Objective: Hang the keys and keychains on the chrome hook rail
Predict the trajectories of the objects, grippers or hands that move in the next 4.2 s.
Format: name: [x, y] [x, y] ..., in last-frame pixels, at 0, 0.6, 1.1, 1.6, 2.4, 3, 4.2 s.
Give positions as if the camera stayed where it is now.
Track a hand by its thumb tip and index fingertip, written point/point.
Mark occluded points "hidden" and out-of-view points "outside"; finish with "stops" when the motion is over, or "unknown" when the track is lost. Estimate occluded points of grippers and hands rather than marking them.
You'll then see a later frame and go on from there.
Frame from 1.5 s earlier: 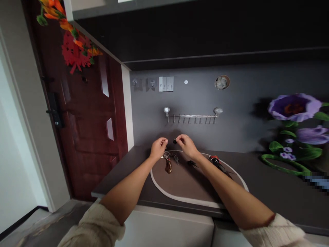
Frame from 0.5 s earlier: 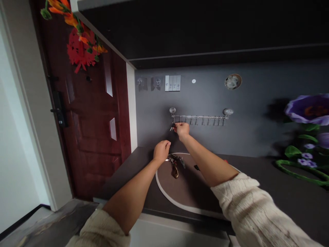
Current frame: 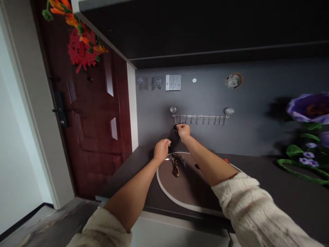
slim silver key on ring: [183, 162] [183, 162] [183, 162] [182, 159] [181, 154] [182, 150] [184, 129]
left hand: [169, 142]/[171, 145] [170, 147]/[173, 147] [173, 156]/[175, 157] [173, 156]/[174, 157] [176, 150]/[177, 150] [180, 146]/[179, 147] [175, 141]/[175, 142]
right hand: [177, 126]/[176, 127] [180, 134]/[179, 135] [181, 156]/[181, 156] [183, 157]/[182, 158] [183, 149]/[183, 151] [182, 146]/[181, 146] [185, 124]/[185, 125]

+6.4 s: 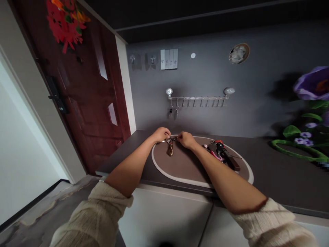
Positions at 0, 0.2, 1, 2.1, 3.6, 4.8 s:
bunch of silver keys: [174, 139] [174, 137] [175, 135] [179, 127] hidden [184, 113]
left hand: [169, 137]/[171, 137] [170, 136]/[172, 134] [175, 130]/[175, 131] [176, 125]/[175, 125] [172, 126]/[172, 127] [171, 140]/[172, 140]
right hand: [178, 139]/[177, 139] [179, 136]/[178, 136] [177, 130]/[177, 132] [181, 124]/[181, 125] unknown

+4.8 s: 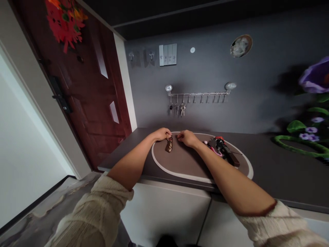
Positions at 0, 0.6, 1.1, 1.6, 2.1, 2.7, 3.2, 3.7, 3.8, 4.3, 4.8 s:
keys with brown fob: [169, 144] [171, 140] [176, 133] [176, 129] [180, 128] [192, 116] [189, 113] [190, 114] stops
left hand: [171, 137]/[172, 137] [172, 130]/[170, 129] [173, 124]/[171, 124] [174, 122]/[172, 121] [176, 120]/[175, 119] [174, 120]/[176, 124] [178, 123]/[178, 127] [177, 122]/[178, 127] [177, 123]/[178, 127] [177, 126]/[177, 129] [188, 137]/[189, 135]
right hand: [180, 140]/[177, 139] [180, 138]/[177, 139] [178, 125]/[176, 128] [178, 124]/[176, 123] [180, 122]/[179, 124] [193, 107]/[193, 109] [192, 104]/[192, 103] [191, 107]/[192, 106] [192, 107]/[192, 107] [192, 112]/[192, 112] [196, 131]/[196, 129]

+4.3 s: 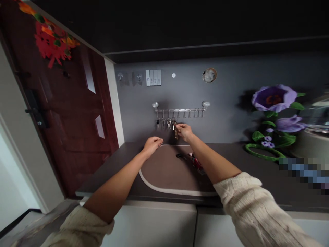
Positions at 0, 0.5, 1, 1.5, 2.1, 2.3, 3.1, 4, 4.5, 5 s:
keys with black fob: [180, 156] [180, 156] [180, 156] [180, 155] [177, 153] [176, 151] [179, 146] [183, 124] [180, 122] [180, 123]
left hand: [163, 139]/[163, 142] [174, 149]/[174, 148] [179, 158]/[179, 156] [178, 154]/[177, 154] [177, 147]/[176, 149] [177, 145]/[176, 147] [176, 140]/[177, 142] [178, 147]/[178, 150] stops
right hand: [176, 126]/[176, 126] [181, 144]/[181, 142] [183, 152]/[179, 152] [183, 154]/[178, 154] [181, 151]/[179, 152] [180, 147]/[179, 148] [181, 144]/[181, 145] [185, 120]/[184, 121] [181, 117]/[180, 119] [181, 120]/[179, 121]

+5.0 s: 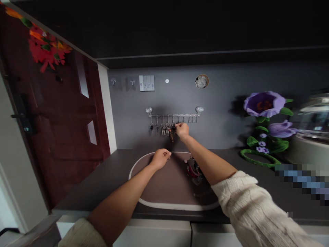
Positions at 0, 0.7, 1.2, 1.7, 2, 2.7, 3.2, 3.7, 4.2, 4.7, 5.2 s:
pink loop keychain: [188, 167] [188, 167] [188, 167] [187, 166] [186, 163] [186, 158] [182, 155] [180, 154] [182, 148] [179, 133] [177, 131]
left hand: [171, 153]/[171, 156] [173, 160]/[172, 160] [188, 160]/[188, 159] [185, 155]/[185, 158] [181, 152]/[182, 153] [180, 146]/[180, 148] [181, 143]/[181, 144] [182, 142]/[182, 142] [179, 140]/[179, 139] [175, 142]/[175, 145] [173, 143]/[173, 145]
right hand: [175, 125]/[173, 126] [184, 143]/[185, 145] [192, 156]/[191, 157] [190, 157]/[189, 157] [190, 157]/[188, 157] [190, 155]/[188, 156] [186, 145]/[184, 146] [186, 144]/[185, 146] [186, 138]/[186, 139] [185, 124]/[184, 125] [183, 124]/[182, 124]

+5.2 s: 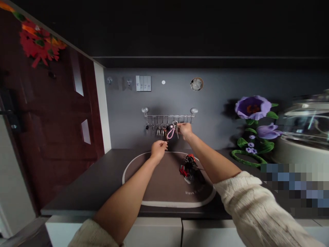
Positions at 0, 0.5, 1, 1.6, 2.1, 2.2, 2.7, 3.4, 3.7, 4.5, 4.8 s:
red charm keychain: [184, 172] [184, 172] [184, 172] [184, 172] [184, 172] [183, 171] [177, 163] [176, 156] [178, 155] [176, 152] [176, 152]
left hand: [167, 142]/[168, 145] [167, 142]/[168, 145] [170, 147]/[170, 147] [181, 169]/[186, 168] [182, 168]/[182, 169] [181, 166]/[181, 167] [177, 154]/[176, 154] [175, 146]/[174, 147] [176, 146]/[175, 146] [174, 144]/[173, 143] [176, 143]/[174, 142]
right hand: [178, 125]/[177, 125] [178, 127]/[176, 127] [179, 132]/[178, 132] [185, 156]/[185, 158] [185, 156]/[185, 157] [185, 156]/[185, 157] [185, 154]/[184, 154] [181, 154]/[179, 153] [180, 154]/[180, 152] [181, 154]/[179, 154] [180, 153]/[178, 151]

